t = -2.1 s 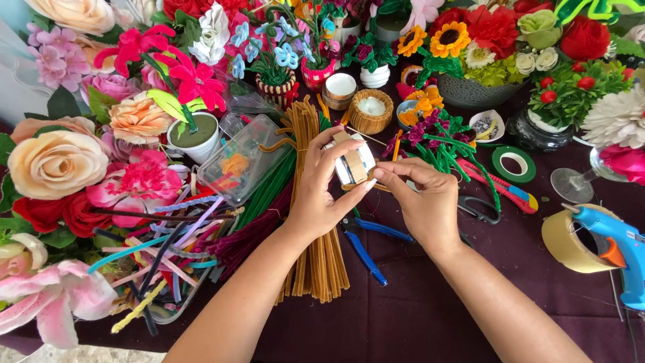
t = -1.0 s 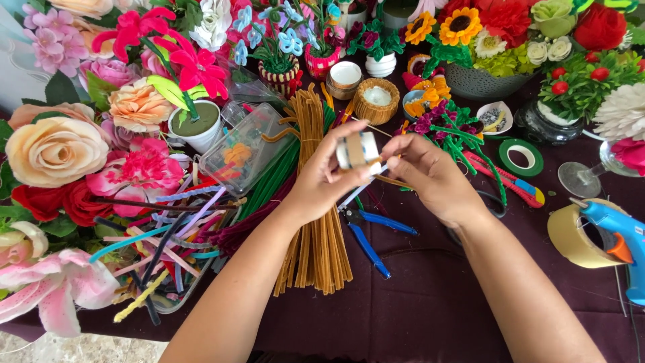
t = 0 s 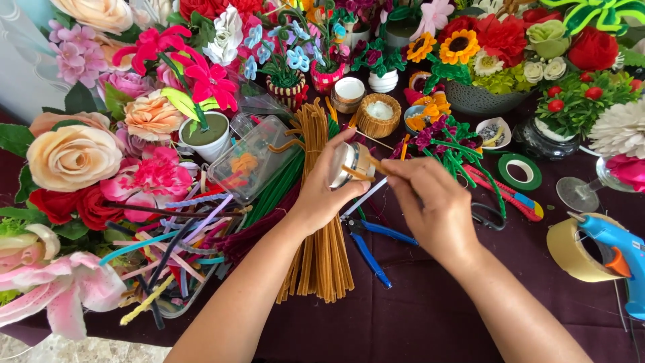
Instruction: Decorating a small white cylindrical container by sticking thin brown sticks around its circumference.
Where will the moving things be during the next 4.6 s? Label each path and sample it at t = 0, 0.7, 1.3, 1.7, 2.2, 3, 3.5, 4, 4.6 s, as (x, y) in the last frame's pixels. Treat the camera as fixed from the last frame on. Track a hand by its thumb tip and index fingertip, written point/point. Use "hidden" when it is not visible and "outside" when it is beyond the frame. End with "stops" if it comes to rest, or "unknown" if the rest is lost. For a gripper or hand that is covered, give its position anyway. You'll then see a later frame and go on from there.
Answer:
small white cylindrical container: (351, 166) (358, 170) (362, 179) (373, 205) (370, 201) (362, 197) (348, 167) (359, 174) (359, 178)
short brown pipe cleaner: (376, 164) (370, 178) (374, 191) (400, 242) (390, 239) (377, 226) (374, 185) stops
left hand: (371, 188)/(357, 133) (378, 184)/(363, 133) (377, 194)/(374, 145) (389, 221)/(395, 173) (386, 232)/(390, 175) (379, 229)/(377, 179) (364, 180)/(356, 131) (342, 160)/(361, 144) (365, 170)/(372, 151)
right hand: (389, 176)/(382, 168) (376, 179)/(378, 184) (386, 187)/(380, 174) (383, 203)/(373, 197) (381, 215)/(375, 205) (377, 220)/(378, 211) (376, 200)/(379, 180) (376, 183)/(372, 183) (378, 183)/(371, 181)

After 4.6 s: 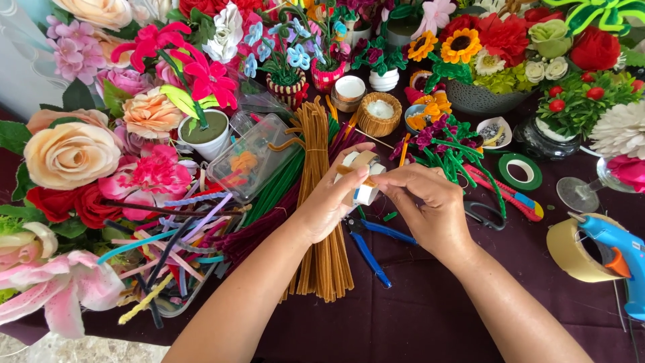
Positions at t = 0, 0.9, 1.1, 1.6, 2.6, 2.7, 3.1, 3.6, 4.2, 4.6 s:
small white cylindrical container: (360, 177) (344, 161) (340, 160) (346, 163) (342, 162) (337, 160) (339, 161) (348, 163) stops
blue-handled wire cutters: (371, 239) (373, 232) (394, 202) (376, 197) (381, 191) (379, 206) (364, 251) stops
short brown pipe cleaner: (371, 183) (370, 151) (368, 146) (384, 157) hidden hidden hidden (376, 198) stops
left hand: (365, 170)/(372, 150) (343, 152)/(342, 140) (338, 152)/(334, 137) (355, 165)/(345, 140) (350, 161)/(341, 140) (341, 156)/(333, 136) (344, 158)/(335, 137) (358, 169)/(349, 138) (358, 170)/(342, 133) (366, 174)/(342, 135)
right hand: (378, 182)/(372, 180) (375, 258)/(378, 217) (392, 211)/(382, 188) (373, 198)/(360, 203) (373, 197)/(369, 196) (372, 216)/(382, 199) (362, 222)/(361, 210) (367, 163)/(363, 167) (367, 165)/(364, 167) (369, 170)/(368, 167)

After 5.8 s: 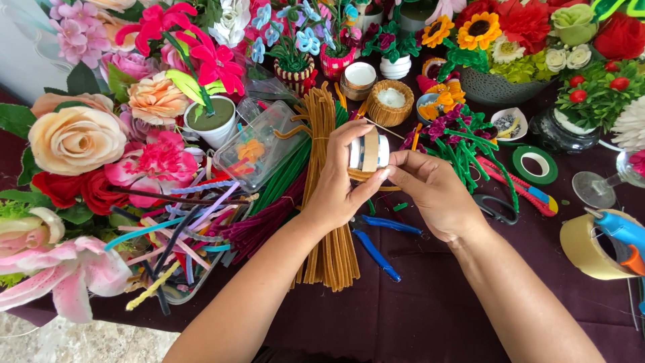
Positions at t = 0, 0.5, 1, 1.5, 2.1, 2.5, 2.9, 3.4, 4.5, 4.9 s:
small white cylindrical container: (369, 153) (341, 142) (347, 144) (344, 142) (357, 148) (344, 142) (353, 149) (359, 154) stops
long brown pipe cleaner: hidden hidden (334, 270) (521, 276) (392, 144) (418, 174) (452, 177) (482, 181) (470, 173) (467, 172)
left hand: (385, 171)/(370, 125) (345, 138)/(340, 113) (360, 151)/(351, 118) (354, 144)/(346, 114) (370, 154)/(362, 108) (380, 167)/(342, 106) (374, 167)/(362, 112) (365, 174)/(373, 120) stops
right hand: (379, 170)/(375, 164) (347, 215)/(333, 223) (340, 230)/(326, 246) outside/(616, 243) (396, 155)/(390, 147) (403, 167)/(390, 160) (413, 159)/(395, 161) (417, 162)/(392, 167) (387, 159)/(391, 173) (383, 159)/(387, 170)

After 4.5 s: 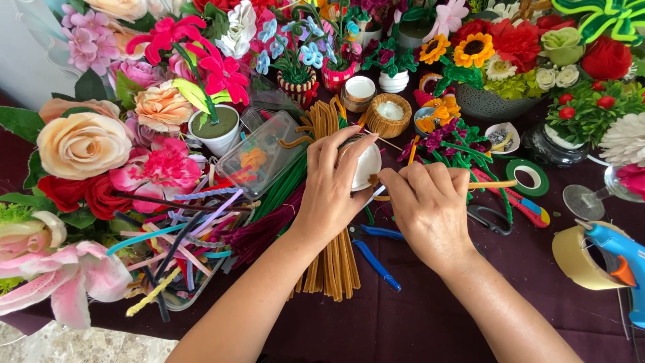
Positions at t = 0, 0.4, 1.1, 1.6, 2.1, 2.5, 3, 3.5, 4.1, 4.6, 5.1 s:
small white cylindrical container: (361, 165) (360, 165) (360, 164) (357, 161) (359, 154) (360, 152) (361, 151) (363, 157) (358, 152) (359, 147) (367, 157)
long brown pipe cleaner: (470, 186) (466, 185) (462, 186) (459, 186) (427, 189) (422, 184) (424, 170) (481, 187) (476, 190) (434, 193) (424, 192)
left hand: (369, 181)/(376, 134) (370, 181)/(377, 135) (370, 181)/(373, 135) (380, 183)/(371, 150) (390, 176)/(368, 159) (379, 167)/(363, 157) (389, 177)/(363, 148) (382, 180)/(373, 160) (378, 174)/(375, 163) (377, 170)/(364, 157) (359, 157)/(357, 148)
right hand: (390, 171)/(393, 184) (386, 171)/(390, 181) (384, 172)/(388, 181) (395, 174)/(383, 171) (404, 168)/(391, 162) (395, 174)/(387, 163) (409, 166)/(401, 158) (408, 172)/(392, 164) (405, 174)/(386, 166) (391, 176)/(386, 168) (387, 173)/(383, 166)

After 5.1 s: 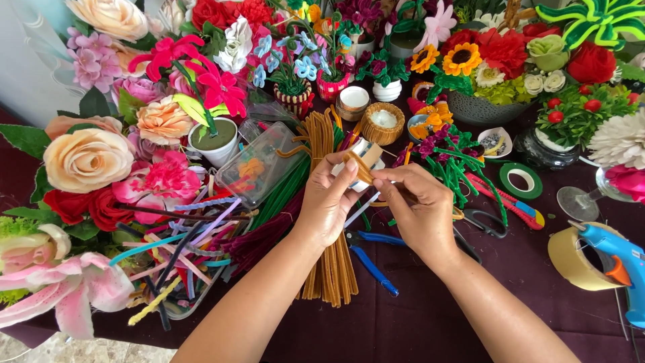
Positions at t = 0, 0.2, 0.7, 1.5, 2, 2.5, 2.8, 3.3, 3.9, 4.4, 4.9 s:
small white cylindrical container: (360, 164) (362, 166) (366, 177) (374, 191) (371, 186) (366, 182) (365, 185) (369, 183) (370, 185) (368, 183) (344, 155)
long brown pipe cleaner: (415, 197) (415, 197) (400, 222) (403, 238) (399, 225) (401, 205) (390, 203) (389, 204) (383, 207) (397, 184) (403, 197)
left hand: (352, 164)/(350, 156) (349, 161)/(355, 141) (383, 207)/(374, 150) (394, 230)/(389, 161) (384, 221)/(384, 155) (370, 208)/(385, 156) (378, 210)/(383, 160) (379, 207)/(383, 161) (378, 211)/(384, 160) (378, 209)/(381, 154) (367, 178)/(348, 150)
right hand: (378, 179)/(374, 172) (378, 178)/(374, 173) (398, 173)/(392, 160) (389, 203)/(386, 194) (386, 207)/(386, 193) (382, 207)/(380, 197) (380, 207)/(381, 197) (379, 210)/(378, 199) (382, 207)/(382, 196) (375, 207)/(377, 198) (367, 189)/(372, 178)

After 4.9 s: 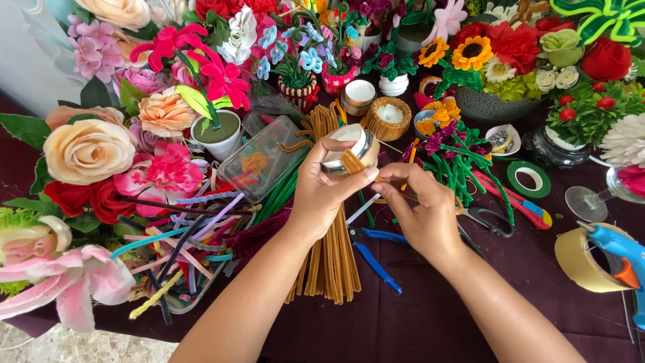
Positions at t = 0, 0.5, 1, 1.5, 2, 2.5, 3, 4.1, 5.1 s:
small white cylindrical container: (350, 151) (359, 162) (367, 168) (343, 157) (341, 157) (354, 164) (354, 165) (342, 154) (352, 159)
blue-handled wire cutters: (378, 249) (378, 249) (378, 249) (378, 249) (403, 219) (387, 200) (389, 206) (374, 254) (374, 254)
long brown pipe cleaner: (409, 196) (415, 196) (422, 183) (410, 158) (411, 153) (424, 160) (424, 161) (452, 188) (452, 188)
left hand: (374, 176)/(354, 147) (342, 145)/(355, 135) (360, 162)/(368, 132) (345, 149)/(341, 133) (343, 151)/(331, 137) (366, 166)/(347, 143) (368, 167)/(348, 143) (346, 153)/(332, 129) (368, 175)/(343, 138)
right hand: (372, 186)/(378, 175) (375, 178)/(371, 176) (386, 175)/(379, 172) (369, 250)/(369, 218) (399, 232)/(387, 208) (385, 206)/(370, 205) (388, 196)/(374, 214) (371, 218)/(368, 211) (376, 167)/(373, 168)

